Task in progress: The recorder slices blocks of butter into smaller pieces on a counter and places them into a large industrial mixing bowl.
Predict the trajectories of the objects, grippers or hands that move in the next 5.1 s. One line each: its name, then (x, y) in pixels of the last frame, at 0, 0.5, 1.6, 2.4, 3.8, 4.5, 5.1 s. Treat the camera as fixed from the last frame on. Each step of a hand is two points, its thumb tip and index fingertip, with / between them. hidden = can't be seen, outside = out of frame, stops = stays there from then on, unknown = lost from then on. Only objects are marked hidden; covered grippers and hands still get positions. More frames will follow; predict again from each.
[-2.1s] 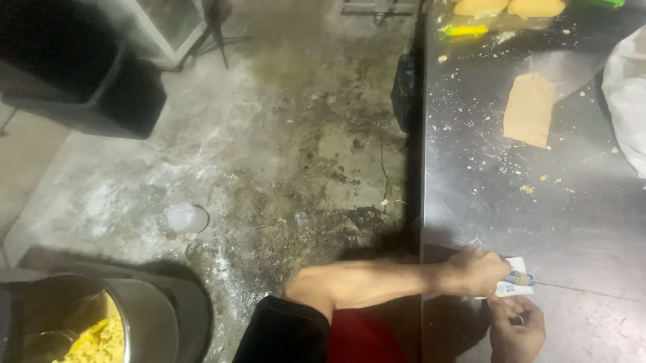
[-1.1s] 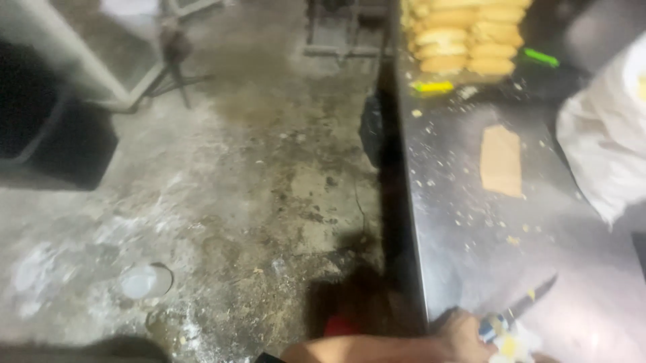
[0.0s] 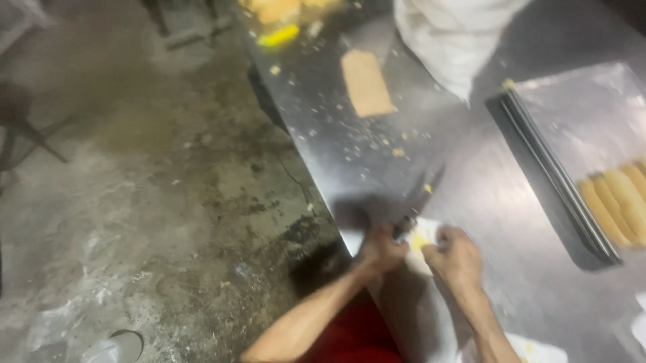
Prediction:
knife with blue handle: (417, 205) (460, 224) (414, 174) (457, 162) (443, 204) stops
butter block in paper wrapper: (421, 243) (434, 251) (438, 244) (459, 234) (446, 239) stops
left hand: (405, 241)/(403, 232) (425, 245)/(429, 229) (403, 208)/(403, 205) (439, 207)/(433, 210) (427, 246)/(425, 230) (424, 246)/(424, 233) (423, 244)/(419, 235)
right hand: (428, 248)/(441, 235) (438, 255)/(450, 251) (474, 254)/(473, 251) (495, 234)/(486, 232) (463, 218)/(461, 227) (463, 233)/(466, 231) (479, 226)/(469, 222)

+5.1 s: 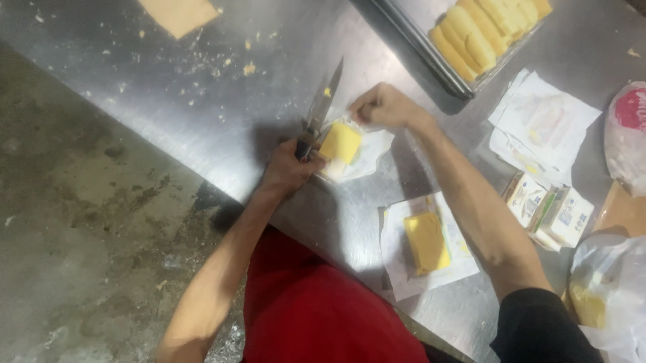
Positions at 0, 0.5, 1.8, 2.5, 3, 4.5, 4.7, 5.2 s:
knife with blue handle: (320, 111) (327, 119) (335, 173) (387, 110) (354, 90) (440, 269) (435, 274) (428, 283)
butter block in paper wrapper: (340, 144) (343, 144) (338, 160) (357, 165) (347, 165) (364, 165) stops
left hand: (324, 160)/(316, 153) (323, 161)/(317, 153) (312, 198)/(330, 172) (353, 126)/(354, 119) (343, 130)/(332, 112) (428, 299)/(410, 310) (425, 302)/(406, 314) (419, 309)/(402, 318)
right hand: (362, 117)/(353, 117) (353, 173)/(357, 161) (363, 201)/(369, 204) (358, 211)/(357, 190) (409, 245)/(427, 230) (471, 202)/(477, 191) (459, 205)/(464, 192) (455, 204)/(454, 188)

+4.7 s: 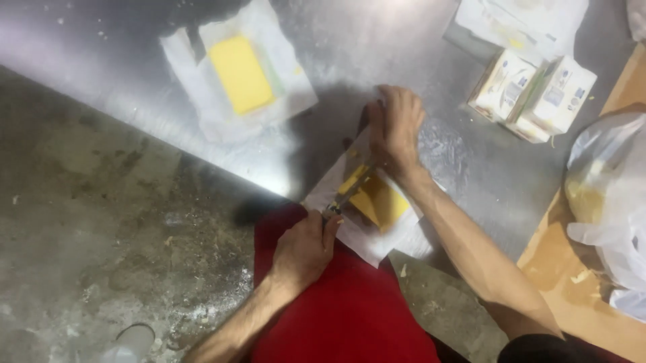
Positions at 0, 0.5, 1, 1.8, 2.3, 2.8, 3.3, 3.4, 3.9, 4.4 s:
knife with blue handle: (351, 189) (350, 196) (353, 194) (355, 196) (355, 197) (359, 203) (358, 205) (355, 197) (361, 203) (363, 210)
left hand: (335, 219)/(321, 231) (333, 225)/(324, 233) (341, 220)/(327, 229) (344, 222)/(330, 230) (345, 223)/(332, 245) (349, 229)/(335, 252) (347, 226)/(335, 246) (345, 224)/(334, 241) (351, 230)/(334, 243) (351, 226)/(337, 246)
right hand: (371, 106)/(376, 87) (365, 105)/(365, 84) (364, 111)/(361, 92) (368, 115)/(366, 93) (365, 122)/(364, 96) (373, 125)/(368, 101) (370, 125)/(368, 98) (369, 127)/(369, 100) (377, 129)/(372, 108) (375, 127)/(373, 102)

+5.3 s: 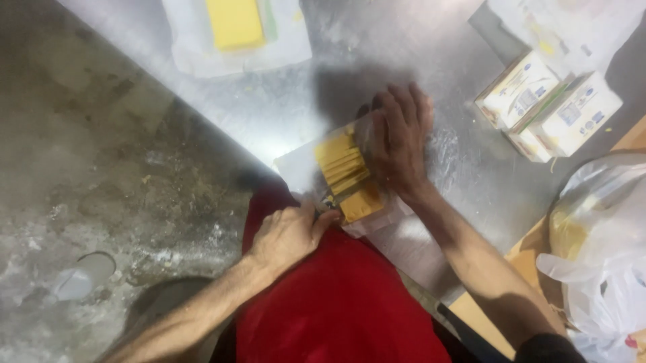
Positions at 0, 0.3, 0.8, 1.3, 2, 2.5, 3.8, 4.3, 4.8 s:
knife with blue handle: (346, 193) (347, 194) (349, 195) (347, 194) (349, 193) (351, 204) (356, 204) (355, 199) (353, 211)
left hand: (329, 213)/(312, 203) (333, 216)/(315, 210) (332, 212)/(313, 222) (332, 214)/(316, 211) (332, 219)/(315, 228) (335, 223)/(314, 230) (343, 227)/(319, 234) (339, 221)/(318, 214) (337, 228)/(313, 236)
right hand: (379, 114)/(378, 96) (378, 118)/(379, 90) (377, 115)/(389, 81) (380, 118)/(380, 92) (378, 120)/(386, 91) (387, 122)/(386, 98) (390, 125)/(389, 101) (383, 130)/(391, 102) (386, 129)/(386, 107)

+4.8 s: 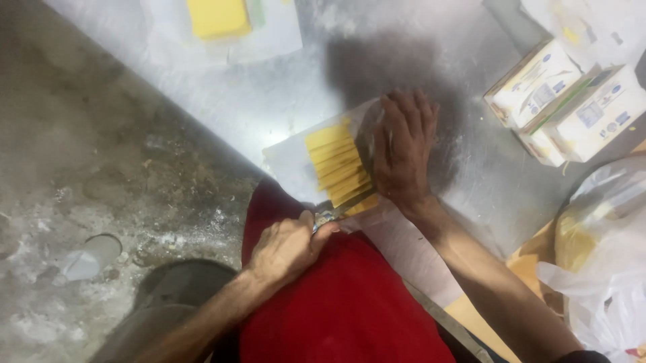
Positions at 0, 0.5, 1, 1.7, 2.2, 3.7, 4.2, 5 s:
knife with blue handle: (347, 206) (347, 199) (349, 208) (350, 206) (350, 207) (353, 211) (355, 212) (228, 204)
butter block in paper wrapper: (342, 169) (342, 169) (342, 169) (342, 169) (342, 169) (342, 169) (342, 169) (309, 185)
left hand: (329, 223)/(307, 230) (332, 218)/(311, 220) (333, 227)/(310, 232) (335, 220)/(315, 228) (335, 228)/(312, 233) (340, 233)/(315, 231) (337, 239)/(318, 234) (219, 250)/(234, 256)
right hand: (382, 122)/(382, 98) (379, 120)/(390, 90) (389, 123)/(387, 101) (377, 129)/(386, 102) (391, 123)/(389, 101) (389, 126)/(389, 104) (429, 137)/(432, 107) (326, 227)/(265, 168)

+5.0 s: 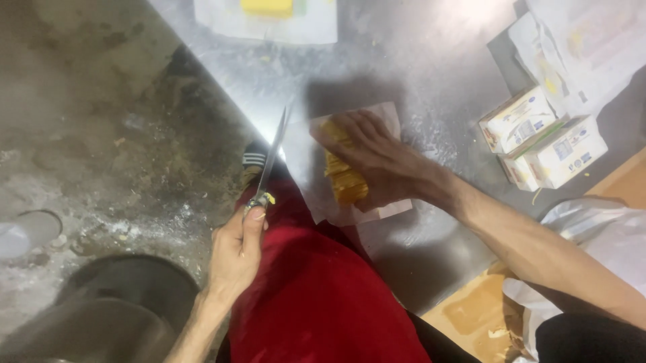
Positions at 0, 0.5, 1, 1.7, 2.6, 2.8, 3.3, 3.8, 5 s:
knife with blue handle: (270, 166) (261, 154) (338, 176) (375, 161) (377, 171) (376, 167) (382, 158) (376, 165) (370, 152)
butter block in paper wrapper: (344, 163) (353, 161) (378, 155) stops
left hand: (256, 208)/(262, 222) (244, 196)/(251, 207) (313, 200)/(320, 179) (360, 187)/(334, 172) (363, 193)/(338, 201) (365, 187)/(340, 193) (363, 177)/(345, 193) (361, 179)/(350, 190) (342, 181)/(330, 189)
right hand: (354, 205)/(314, 135) (338, 202)/(363, 125) (445, 152)/(486, 120) (427, 74)/(431, 58) (435, 84)/(461, 52) (436, 81)/(463, 49) (447, 80)/(465, 52) (358, 192)/(428, 146) (434, 78)/(448, 60)

